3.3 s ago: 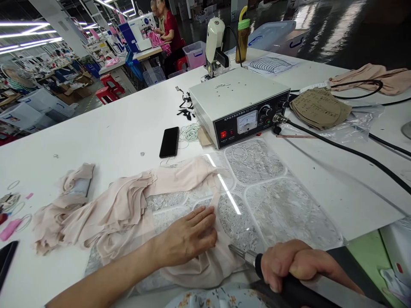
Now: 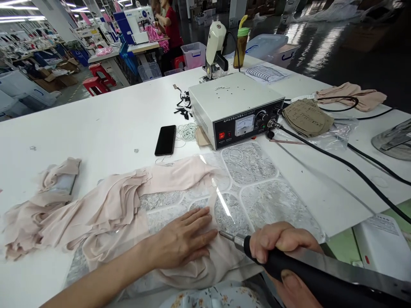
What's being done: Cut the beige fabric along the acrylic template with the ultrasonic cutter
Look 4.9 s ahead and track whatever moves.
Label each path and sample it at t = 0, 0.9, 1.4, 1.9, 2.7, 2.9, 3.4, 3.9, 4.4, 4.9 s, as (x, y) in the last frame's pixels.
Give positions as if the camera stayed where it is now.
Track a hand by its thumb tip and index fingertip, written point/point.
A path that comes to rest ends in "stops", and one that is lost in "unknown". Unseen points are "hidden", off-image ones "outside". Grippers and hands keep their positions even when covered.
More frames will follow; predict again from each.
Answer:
black handheld ultrasonic cutter: (308, 274) hidden hidden hidden (288, 245) (288, 245) (294, 248) stops
sheer beige fabric piece: (207, 264) (202, 258) (200, 261) (202, 258) (200, 256) (201, 256) (202, 259) stops
left hand: (208, 251)/(217, 233) (207, 236)/(212, 227) (209, 231)/(210, 226) (207, 227)/(211, 226) (208, 228)/(211, 226) (207, 228)/(210, 225) (211, 237)/(213, 228) (210, 253)/(220, 234) stops

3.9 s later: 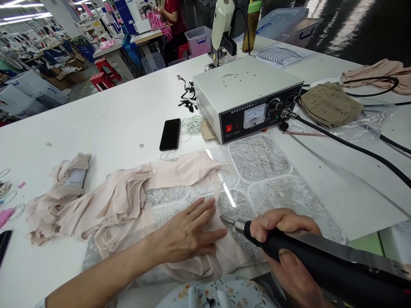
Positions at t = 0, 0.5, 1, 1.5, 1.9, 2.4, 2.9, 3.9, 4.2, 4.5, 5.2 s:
black handheld ultrasonic cutter: (308, 257) (308, 254) (310, 256) (306, 254) (301, 251) (290, 245) (292, 244) (296, 243) (296, 243) (296, 244) (294, 259)
left hand: (216, 250)/(225, 231) (214, 250)/(226, 232) (214, 251)/(227, 233) (214, 252)/(226, 235) (214, 252)/(226, 236) (213, 255)/(227, 237) (213, 254)/(226, 238) (213, 255)/(216, 228) (213, 254)/(214, 230) stops
right hand: (284, 248)/(284, 234) (282, 244)/(285, 232) (283, 243)/(288, 232) (289, 243)/(292, 230) (291, 245)/(289, 229) (287, 242)/(285, 229) (285, 244)/(284, 230) (286, 240)/(282, 226) (285, 241)/(282, 226) (287, 241)/(283, 226) (291, 255)/(286, 243)

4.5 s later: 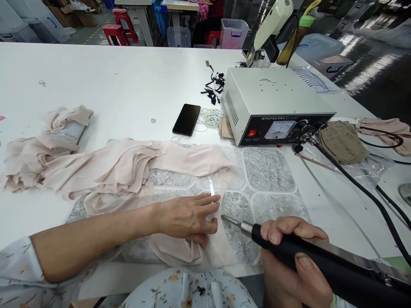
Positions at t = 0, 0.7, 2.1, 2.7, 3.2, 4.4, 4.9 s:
black handheld ultrasonic cutter: (311, 258) (313, 272) (310, 259) (311, 258) (310, 256) (332, 260) (331, 259)
sheer beige fabric piece: (196, 246) (196, 246) (196, 245) (196, 245) (197, 247) (206, 246) (206, 245)
left hand: (208, 247)/(210, 225) (208, 248)/(212, 225) (207, 248)/(217, 225) (207, 247)/(217, 225) (213, 244)/(216, 224) (222, 228)/(216, 221) (221, 229)/(219, 220)
right hand: (302, 253)/(301, 239) (311, 267)/(306, 255) (300, 252)/(301, 242) (301, 254)/(302, 244) (300, 253)/(302, 241) (311, 248)/(313, 239) (310, 245)/(311, 237)

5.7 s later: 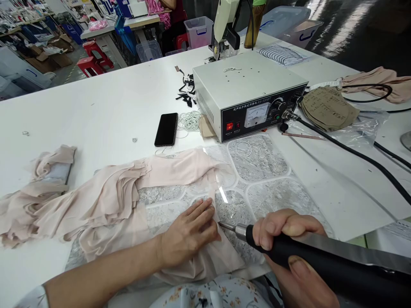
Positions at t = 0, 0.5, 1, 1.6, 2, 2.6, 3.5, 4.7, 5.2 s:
black handheld ultrasonic cutter: (313, 258) (308, 257) (304, 250) (317, 251) (309, 242) (308, 240) (317, 245) (338, 242) (327, 236)
right hand: (291, 249)/(290, 237) (287, 252)/(287, 244) (279, 241)/(281, 233) (284, 237)/(285, 227) (274, 231)/(279, 221) (276, 229)/(280, 220) (271, 228)/(277, 221) (293, 226)/(294, 211) (295, 228)/(292, 216)

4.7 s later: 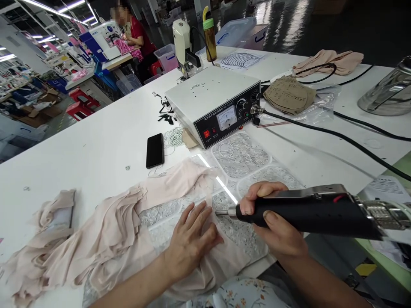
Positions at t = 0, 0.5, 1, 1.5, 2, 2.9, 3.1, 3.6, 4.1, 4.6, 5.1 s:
black handheld ultrasonic cutter: (300, 214) (283, 210) (280, 210) (287, 214) (346, 267) outside stops
sheer beige fabric piece: (209, 267) (207, 266) (208, 266) (209, 267) (211, 265) (214, 270) (204, 283) (105, 275) (132, 285) (85, 294) (139, 209)
sheer beige fabric piece: (126, 269) (126, 269) (126, 269) (126, 269) (126, 269) (126, 269) (126, 269) (126, 269) (143, 276) (115, 278) (148, 204)
left hand: (220, 235)/(213, 229) (220, 235)/(213, 231) (220, 236)/(213, 231) (219, 237)/(214, 232) (201, 267)/(202, 248) (198, 270)/(194, 277) (175, 296)/(175, 298) outside/(90, 303) outside/(117, 306) outside/(92, 288) (108, 240)/(117, 230)
right hand: (264, 210)/(263, 197) (264, 211)/(261, 201) (259, 211)/(256, 202) (265, 212)/(264, 203) (330, 233)/(328, 218) (220, 240)/(208, 230) (216, 238)/(216, 235) (141, 257)/(140, 262) (165, 282)/(155, 294) (58, 293)/(89, 282) (160, 188)/(163, 178)

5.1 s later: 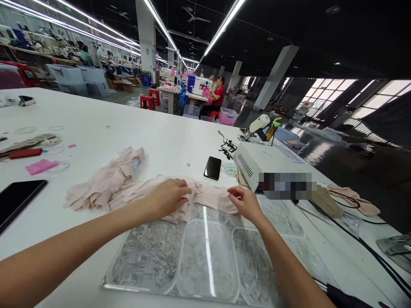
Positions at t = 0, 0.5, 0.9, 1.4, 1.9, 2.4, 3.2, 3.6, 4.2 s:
black handheld ultrasonic cutter: (350, 300) (350, 300) (350, 300) (350, 300) (350, 300) (350, 300) (383, 306) (366, 285) (348, 264)
sheer beige fabric piece: (207, 195) (222, 197) hidden hidden hidden hidden hidden hidden hidden
sheer beige fabric piece: (205, 197) (220, 199) hidden hidden hidden hidden hidden hidden hidden
sheer beige fabric piece: hidden hidden (220, 196) (227, 203) (225, 238) (229, 257) (223, 253) stops
left hand: (185, 199)/(189, 197) (211, 201)/(210, 195) (212, 193)/(210, 199) (222, 198)/(224, 198) (206, 240)/(206, 248) (228, 261)/(241, 264) (244, 272)/(260, 272) (243, 273)/(258, 272) (245, 272)/(256, 269)
right hand: (227, 193)/(227, 187) (239, 209)/(238, 208) (224, 202)/(225, 193) (225, 200)/(227, 191) (256, 243)/(245, 237) (294, 281)/(280, 267) outside/(391, 300) (384, 298)/(369, 287) (356, 284)/(350, 273)

